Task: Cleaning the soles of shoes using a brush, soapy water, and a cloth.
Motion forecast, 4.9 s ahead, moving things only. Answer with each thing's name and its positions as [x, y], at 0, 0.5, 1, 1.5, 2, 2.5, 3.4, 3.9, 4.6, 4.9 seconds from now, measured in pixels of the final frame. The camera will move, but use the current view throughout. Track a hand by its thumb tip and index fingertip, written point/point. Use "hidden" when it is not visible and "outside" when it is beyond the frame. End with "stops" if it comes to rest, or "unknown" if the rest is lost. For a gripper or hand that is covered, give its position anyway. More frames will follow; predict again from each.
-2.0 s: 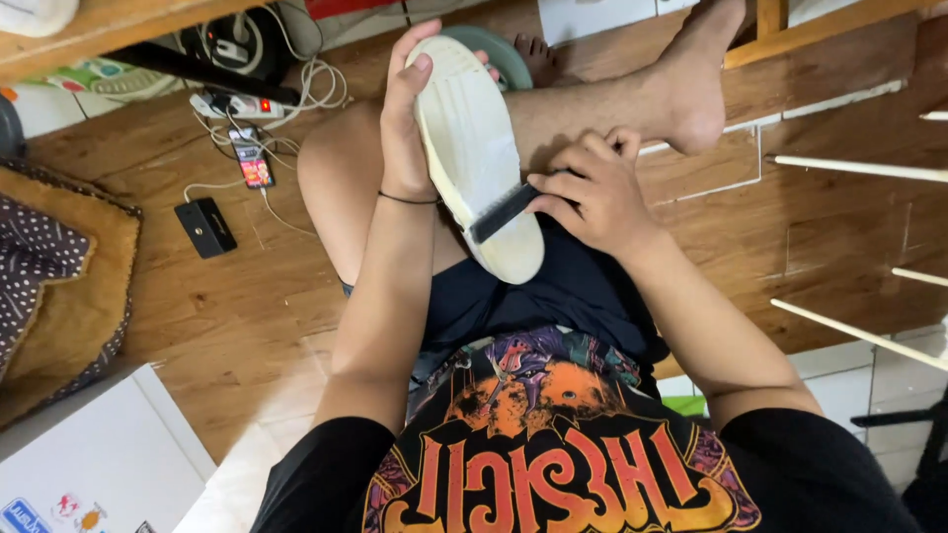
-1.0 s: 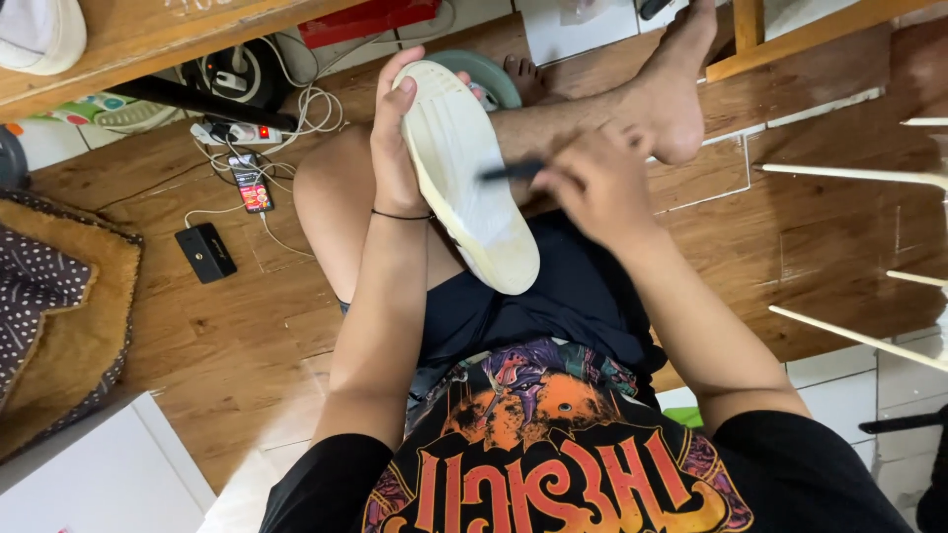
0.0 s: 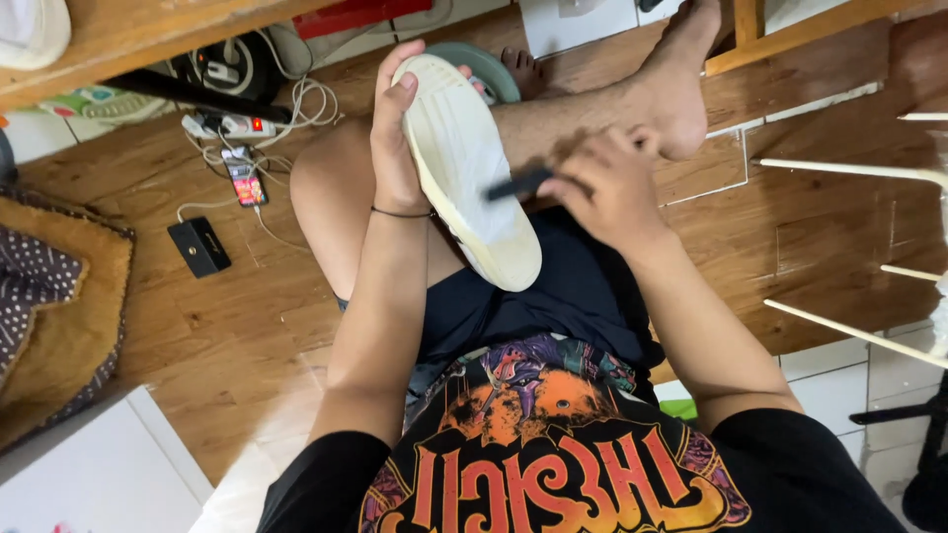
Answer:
black scrub brush: [535, 181] [528, 189] [570, 158] [546, 195] [535, 182] [527, 184] [514, 222] [515, 214] [506, 221] [519, 206]
left hand: [409, 79]/[422, 48] [408, 82]/[420, 50] [407, 82]/[419, 49] [408, 82]/[418, 49] [410, 87]/[419, 55] [404, 90]/[411, 57] [398, 102]/[401, 68] stops
right hand: [539, 181]/[556, 173] [532, 189]/[546, 178] [567, 166]/[587, 154] [543, 201]/[553, 188] [530, 194]/[540, 183] [527, 199]/[539, 194] [531, 238]/[532, 232] [526, 238]/[528, 233] [524, 241]/[527, 225] [530, 230]/[533, 222]

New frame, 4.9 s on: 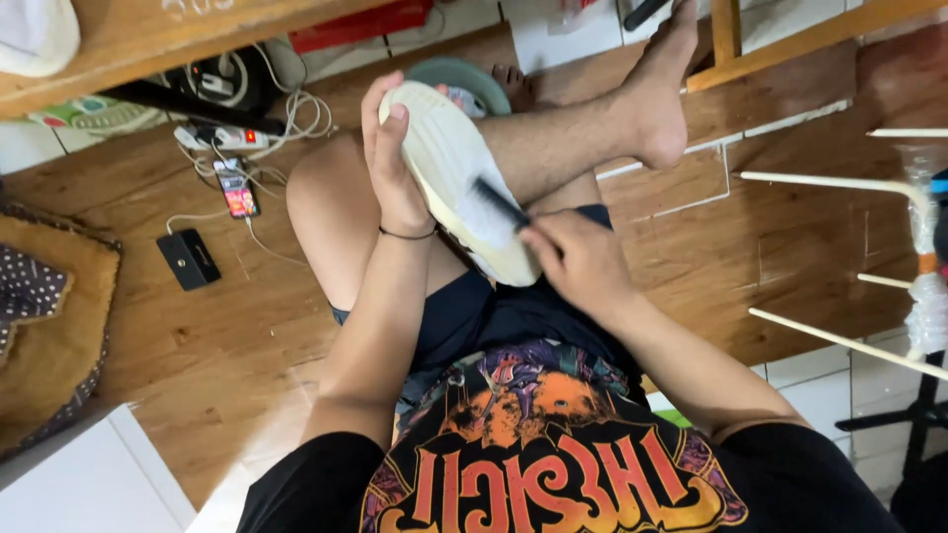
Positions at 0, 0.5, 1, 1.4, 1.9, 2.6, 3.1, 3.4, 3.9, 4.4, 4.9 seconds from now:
black scrub brush: [514, 213] [507, 223] [497, 230] [529, 195] [522, 193] [497, 233] [501, 227] [518, 201] stops

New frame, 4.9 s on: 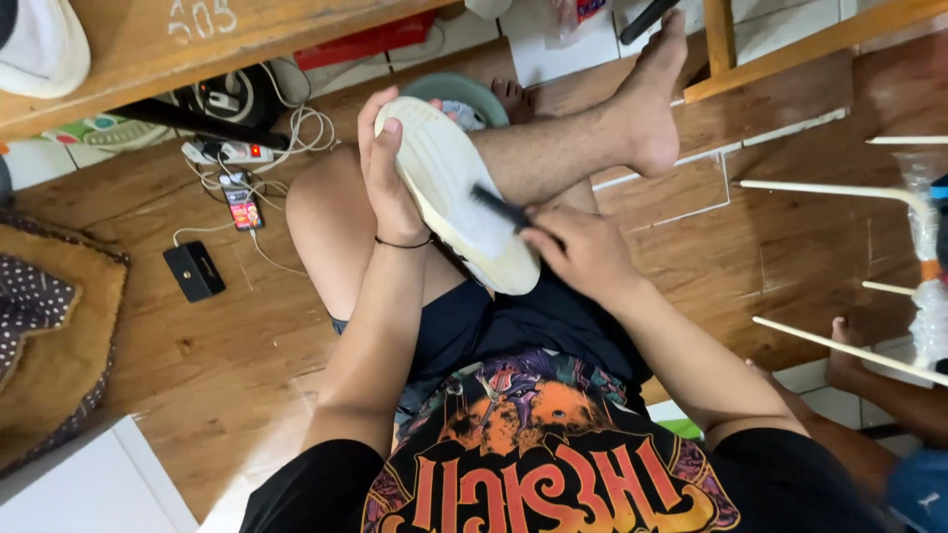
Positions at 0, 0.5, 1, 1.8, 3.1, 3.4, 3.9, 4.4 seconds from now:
white sneaker with cream sole: [455, 195] [455, 196] [454, 194] [453, 194] [432, 235] [438, 219] [433, 208] [417, 211]
black scrub brush: [512, 215] [515, 211] [519, 200] [527, 162] [528, 236] [526, 238] [521, 236] [569, 228]
left hand: [391, 121]/[394, 92] [392, 120]/[395, 91] [390, 119]/[394, 91] [395, 109]/[411, 78] [343, 177]/[368, 144] [344, 176]/[364, 139] [342, 175]/[353, 132] [329, 214]/[316, 160]
right hand: [520, 244]/[523, 234] [523, 244]/[524, 234] [524, 236]/[525, 227] [537, 168]/[542, 154] [546, 250]/[545, 235] [551, 260]/[552, 257] [544, 258]/[545, 265] [584, 258]/[580, 263]

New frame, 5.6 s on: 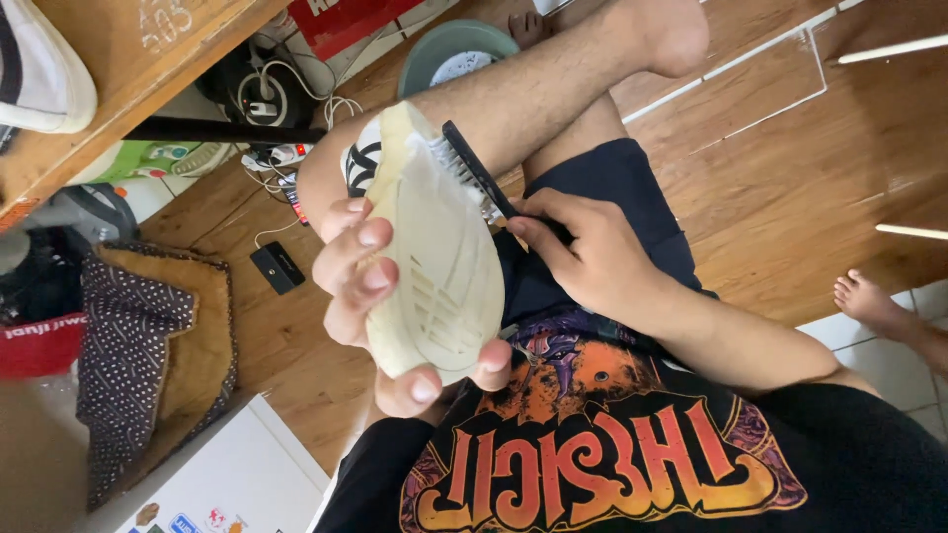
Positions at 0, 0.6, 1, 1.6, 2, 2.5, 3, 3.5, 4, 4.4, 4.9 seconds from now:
white sneaker with cream sole: [430, 244] [368, 214] [407, 162] [450, 144] [454, 139] [456, 135] [454, 134] [460, 136] stops
black scrub brush: [487, 184] [559, 155] [616, 112] [531, 162] [543, 120] [538, 109] [541, 96] [532, 83] [533, 114] [536, 110] [527, 87]
left hand: [473, 329]/[417, 321] [340, 328]/[266, 295] [307, 109]/[315, 63] [385, 56]/[436, 31] [394, 41]/[441, 23] [392, 37]/[426, 33] [392, 37]/[414, 31] [399, 35]/[422, 7] stops
right hand: [515, 221]/[511, 220] [599, 208]/[597, 214] [617, 128]/[630, 102] [544, 156]/[551, 142] [548, 144]/[555, 130] [545, 136]/[553, 121] [546, 127]/[556, 114] [544, 110]/[551, 97] [544, 118]/[547, 101] [543, 119]/[543, 99] [538, 100]/[534, 81]

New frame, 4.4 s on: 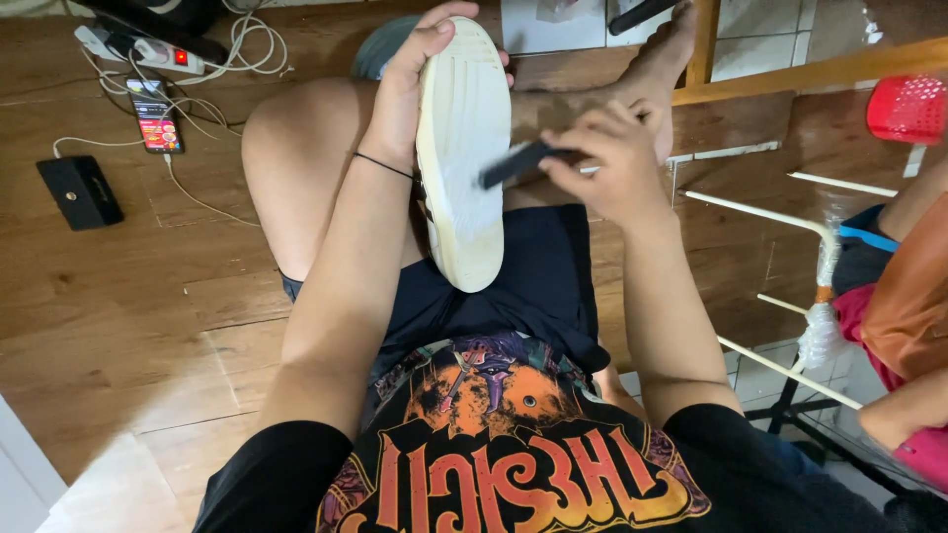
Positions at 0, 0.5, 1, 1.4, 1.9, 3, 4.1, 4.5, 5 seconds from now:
black scrub brush: [530, 157] [532, 134] [518, 132] [499, 197] [495, 188] [501, 195] [502, 219] [504, 218] [503, 203]
left hand: [447, 29]/[475, 13] [450, 30]/[478, 13] [444, 30]/[472, 12] [445, 31]/[470, 13] [444, 27]/[471, 12] [445, 30]/[472, 16] [425, 46]/[448, 37] stops
right hand: [534, 168]/[539, 151] [537, 150]/[539, 132] [529, 148]/[528, 132] [519, 189]/[518, 171] [515, 185]/[515, 164] [517, 178]/[523, 164] [511, 230]/[518, 216] [517, 238]/[529, 229] [513, 232]/[533, 230]

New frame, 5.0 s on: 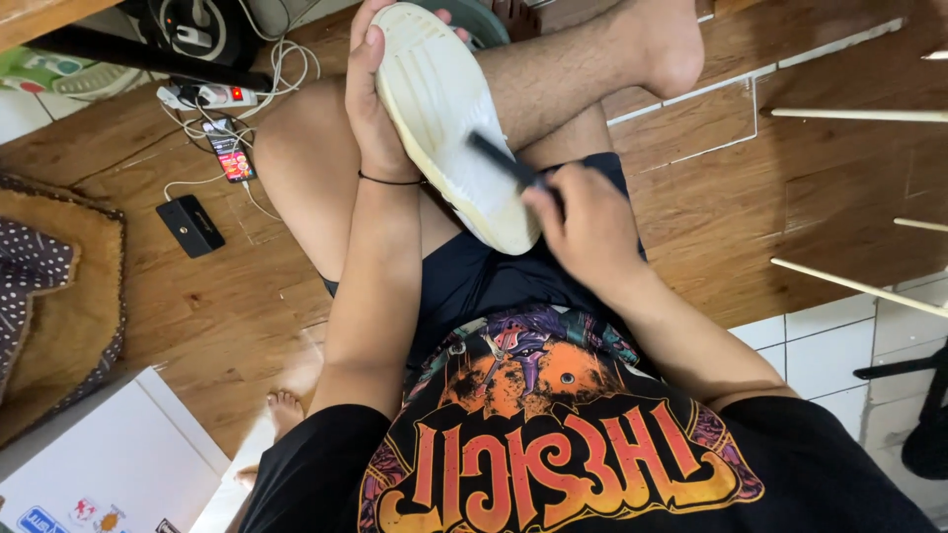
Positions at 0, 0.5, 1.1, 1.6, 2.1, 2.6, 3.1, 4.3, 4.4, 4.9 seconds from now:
black scrub brush: [514, 167] [518, 153] [521, 161] [538, 135] [530, 139] [514, 167] [502, 188] [523, 149] [538, 106] [533, 116]
left hand: [375, 30]/[401, 11] [381, 31]/[403, 5] [380, 28]/[402, 1] [382, 29]/outside [392, 25]/outside [397, 19]/outside stops
right hand: [528, 196]/[553, 189] [529, 189]/[551, 190] [536, 181]/[548, 166] [544, 157]/[552, 143] [536, 157]/[536, 134] [529, 158]/[530, 144] [516, 174]/[518, 151] [531, 155]/[537, 135] [541, 127]/[556, 114] [529, 143]/[544, 130]

